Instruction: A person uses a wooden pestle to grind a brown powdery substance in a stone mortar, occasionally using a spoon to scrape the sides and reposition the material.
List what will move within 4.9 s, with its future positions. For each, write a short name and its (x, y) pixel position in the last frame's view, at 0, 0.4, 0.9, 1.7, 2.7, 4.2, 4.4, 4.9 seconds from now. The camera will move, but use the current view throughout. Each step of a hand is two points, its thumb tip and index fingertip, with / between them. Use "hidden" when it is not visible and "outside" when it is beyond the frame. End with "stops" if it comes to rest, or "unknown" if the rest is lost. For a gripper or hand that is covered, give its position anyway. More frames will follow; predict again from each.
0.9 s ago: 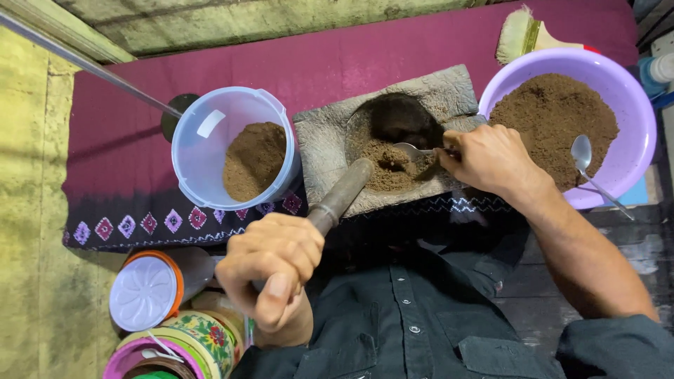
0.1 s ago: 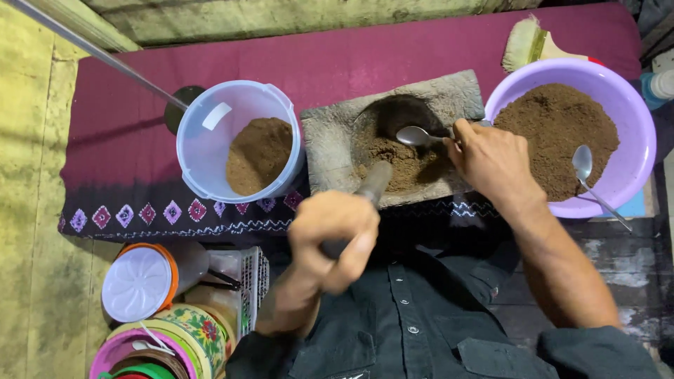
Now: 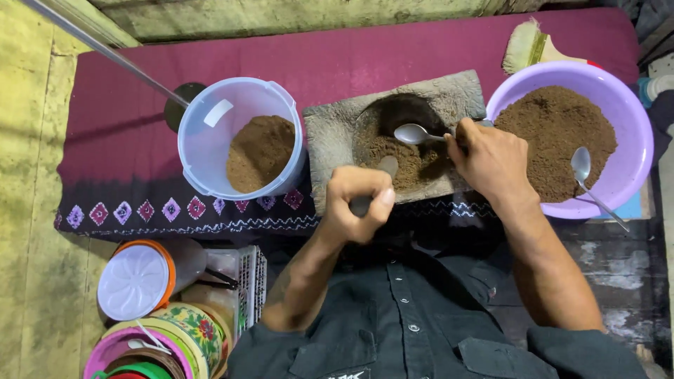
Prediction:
wooden pestle: (377, 182) (373, 195) (392, 187) (379, 182) (373, 187) (391, 189) (393, 182) (381, 179)
metal spoon: (437, 137) (439, 135) (438, 136) (436, 137) (425, 131) (435, 138) (433, 137) (440, 133)
left hand: (390, 192)/(370, 219) (365, 243)/(355, 266) (395, 219)/(378, 248) (384, 209)/(364, 247) (368, 215)/(362, 241) (393, 212)/(377, 245) (405, 189)/(392, 222) (387, 189)/(372, 222)
right hand: (447, 141)/(465, 141) (447, 133)/(468, 139) (450, 139)/(464, 139) (452, 140)/(463, 140) (450, 145)/(437, 135) (449, 147)/(450, 141) stops

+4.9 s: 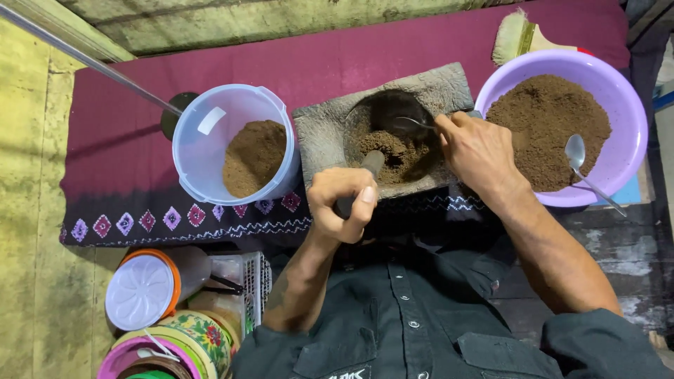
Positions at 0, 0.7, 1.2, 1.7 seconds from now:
wooden pestle: (366, 175) (350, 189) (353, 178) (368, 176)
metal spoon: (430, 127) (416, 137) (419, 131) (423, 126)
left hand: (372, 184)/(361, 217) (350, 228)/(341, 255) (353, 222)/(340, 248) (361, 193)/(354, 225)
right hand: (446, 134)/(445, 134) (433, 144)/(421, 138) (432, 136)/(442, 134) (436, 130)/(447, 132)

